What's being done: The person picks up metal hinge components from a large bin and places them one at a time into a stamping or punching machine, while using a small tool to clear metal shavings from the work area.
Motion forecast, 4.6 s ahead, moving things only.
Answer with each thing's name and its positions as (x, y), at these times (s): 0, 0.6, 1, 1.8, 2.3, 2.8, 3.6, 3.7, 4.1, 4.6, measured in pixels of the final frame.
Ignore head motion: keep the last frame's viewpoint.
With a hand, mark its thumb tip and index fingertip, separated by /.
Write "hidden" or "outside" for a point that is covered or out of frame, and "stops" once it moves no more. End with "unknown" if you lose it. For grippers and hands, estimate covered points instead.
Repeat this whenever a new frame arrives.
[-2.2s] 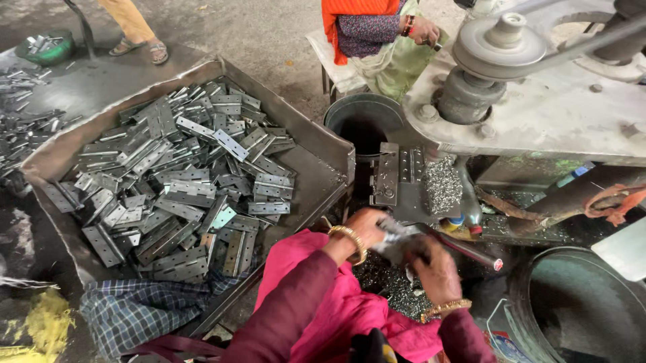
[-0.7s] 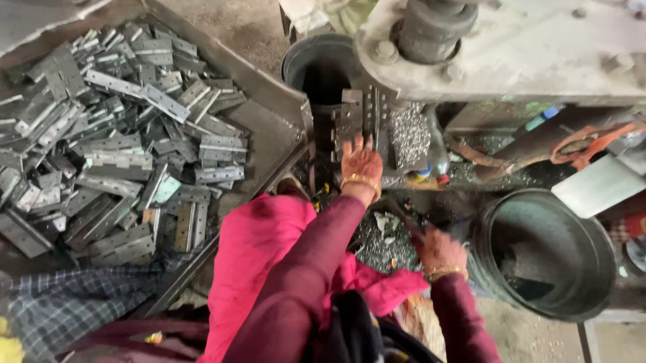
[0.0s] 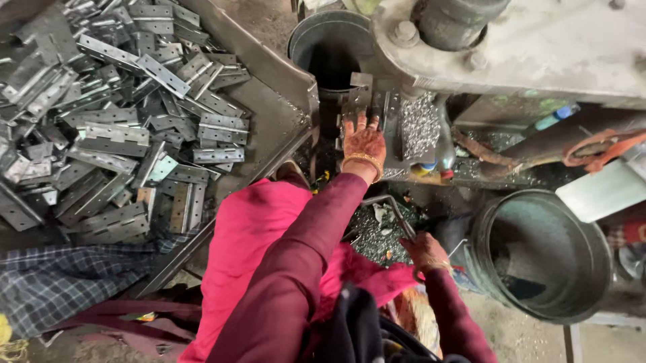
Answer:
steel hinge: (380, 125) (402, 146) (396, 134) (389, 143) (384, 137) (376, 134) (378, 118) (376, 112) (368, 109) (368, 109)
steel hinge: (223, 129) (223, 129) (223, 129) (223, 129) (223, 129) (223, 129) (223, 129) (223, 129) (223, 129) (240, 132)
left hand: (378, 139)/(378, 129) (381, 174)/(379, 156) (401, 146)/(398, 139) (383, 160)/(378, 156) (381, 159)/(378, 147) (380, 159)/(378, 153) (378, 151)/(377, 138) (379, 147)/(375, 139) (340, 135)/(340, 127) (242, 126)/(245, 125)
right hand: (401, 240)/(417, 244) (410, 235)/(424, 228) (409, 231)/(420, 224) (412, 230)/(426, 225) (403, 239)/(417, 242) (405, 243)/(418, 245) (404, 238)/(418, 239) stops

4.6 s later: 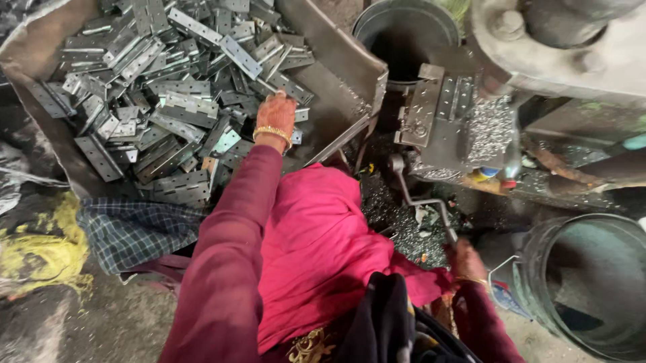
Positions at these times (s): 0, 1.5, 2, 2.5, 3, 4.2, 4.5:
bent metal lever handle with red grip: (444, 217) (445, 218) (450, 220) (445, 223) (463, 214) (453, 213) (447, 218)
steel hinge: (455, 99) (455, 99) (444, 90) hidden hidden hidden hidden
steel hinge: (287, 113) (440, 119) (436, 119) (445, 102) (451, 161) (436, 130) (444, 126)
left hand: (288, 106)/(290, 106) (433, 146)/(430, 140) (431, 139)/(431, 128) (436, 128)/(434, 119) (437, 176)/(442, 161) (433, 153)/(429, 149) (435, 149)/(432, 145)
right hand: (445, 242)/(459, 244) (439, 239)/(454, 240) (444, 246)/(463, 248) (441, 243)/(454, 244) (463, 232)/(479, 231) (454, 234)/(469, 234) (444, 241)/(455, 241)

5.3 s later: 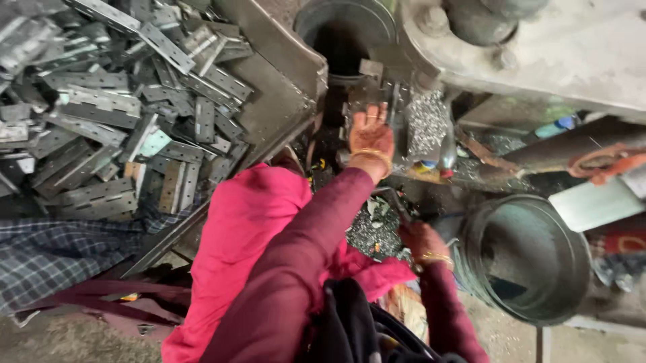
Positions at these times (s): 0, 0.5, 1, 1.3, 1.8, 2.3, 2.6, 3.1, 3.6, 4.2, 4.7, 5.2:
bent metal lever handle with red grip: (399, 208) (403, 196) (396, 204) (408, 199) (422, 201) (428, 184) (406, 190) (394, 215) (403, 214) (394, 212) (394, 210) (405, 199)
steel hinge: (392, 101) (395, 87) (392, 90) (392, 90) (392, 90) (392, 90) (392, 90) (392, 90) (396, 77) hidden hidden hidden
steel hinge: hidden hidden hidden (234, 84) (301, 126) (374, 164) (375, 133) (385, 121) (385, 114) (391, 104) (390, 94) (403, 102)
left hand: (385, 129)/(383, 119) (388, 121)/(386, 108) (287, 106)/(284, 102) (245, 83)/(246, 75) (296, 140)/(299, 129) (360, 153)/(360, 143) (380, 157)/(375, 150) (382, 146)/(378, 135) (381, 136)/(377, 133) (380, 131)/(377, 121) (378, 129)/(379, 111) (406, 126)/(401, 119)
right hand: (400, 229)/(411, 229) (404, 218)/(419, 217) (397, 226)/(410, 220) (407, 227)/(420, 225) (390, 211)/(412, 194) (385, 179)/(391, 163) (423, 202)/(431, 197) (393, 236)/(407, 239) (398, 230)/(413, 234) (388, 230)/(403, 236) (393, 232)/(406, 231) (404, 218)/(418, 213)

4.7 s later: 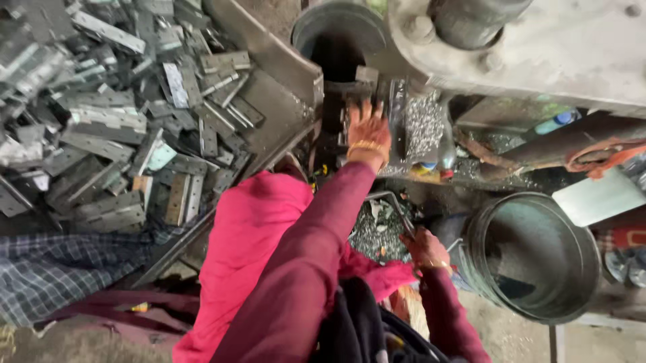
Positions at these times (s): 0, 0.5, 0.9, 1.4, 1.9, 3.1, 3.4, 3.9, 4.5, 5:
bent metal lever handle with red grip: (401, 215) (411, 204) (404, 204) (402, 213) (403, 215) (404, 214) (444, 192) (444, 192) (444, 192) (428, 211)
steel hinge: (390, 102) (412, 112) (387, 143) (393, 126) (387, 129) (398, 102) stops
left hand: (380, 136)/(381, 119) (407, 132)/(402, 125) (381, 166)/(376, 165) (384, 152)/(381, 142) (383, 148)/(380, 147) (374, 139)/(375, 126) (268, 162)/(249, 139) (262, 161)/(243, 137) (270, 146)/(251, 124) (244, 121)/(234, 104)
right hand: (401, 237)/(413, 235) (409, 223)/(424, 217) (412, 226)/(426, 222) (401, 237)/(415, 241) (405, 239)/(419, 242) (411, 235)/(422, 226) (464, 256)/(471, 245) (424, 277)/(431, 266) (422, 248)/(432, 237) (442, 223)/(462, 213)

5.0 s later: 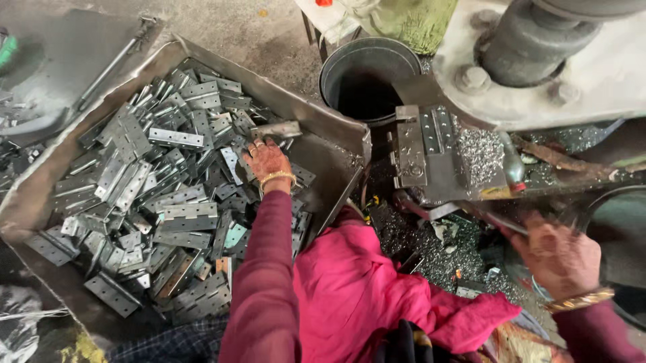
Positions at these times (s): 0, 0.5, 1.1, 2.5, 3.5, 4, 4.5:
bent metal lever handle with red grip: (500, 222) (473, 222) (495, 214) (481, 224) (462, 234) (480, 221) (481, 221)
steel hinge: hidden (291, 161) (429, 259) (440, 147) (431, 120) (453, 169) (448, 161)
left hand: (279, 150)/(266, 136) (293, 171)/(291, 152) (415, 227)/(411, 216) (438, 156)/(433, 148) (427, 137)/(423, 126) (457, 166)/(462, 153) (453, 158)/(447, 142)
right hand: (516, 227)/(540, 211) (475, 256)/(502, 224) (422, 256)/(428, 220) (504, 250)/(509, 244) (482, 250)/(484, 241) (498, 231)/(499, 216) (499, 227)/(500, 221)

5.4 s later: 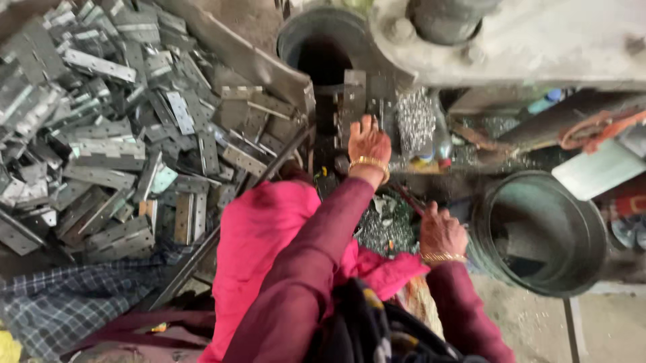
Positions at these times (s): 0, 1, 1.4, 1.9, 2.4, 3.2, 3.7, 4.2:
bent metal lever handle with red grip: (410, 200) (405, 214) (409, 218) (440, 191) (440, 191) (421, 198) (416, 201) (406, 208)
steel hinge: (380, 116) (382, 98) (389, 97) (389, 97) (389, 97) (389, 97) (389, 97) (384, 78)
steel hinge: hidden hidden (273, 121) (313, 151) (375, 170) (383, 135) (381, 129) (380, 116)
left hand: (381, 145)/(378, 142) (377, 121)/(375, 111) (283, 125)/(281, 106) (313, 160)/(310, 143) (375, 176)/(375, 170) (388, 150)/(384, 145) (384, 155)/(379, 152) (387, 140)/(382, 135)
right hand: (427, 232)/(435, 223) (423, 236)/(426, 230) (432, 241)/(434, 237) (397, 213)/(414, 192) (376, 190)/(375, 174) (442, 215)/(446, 209) (429, 224)/(434, 216) (422, 227)/(426, 221)

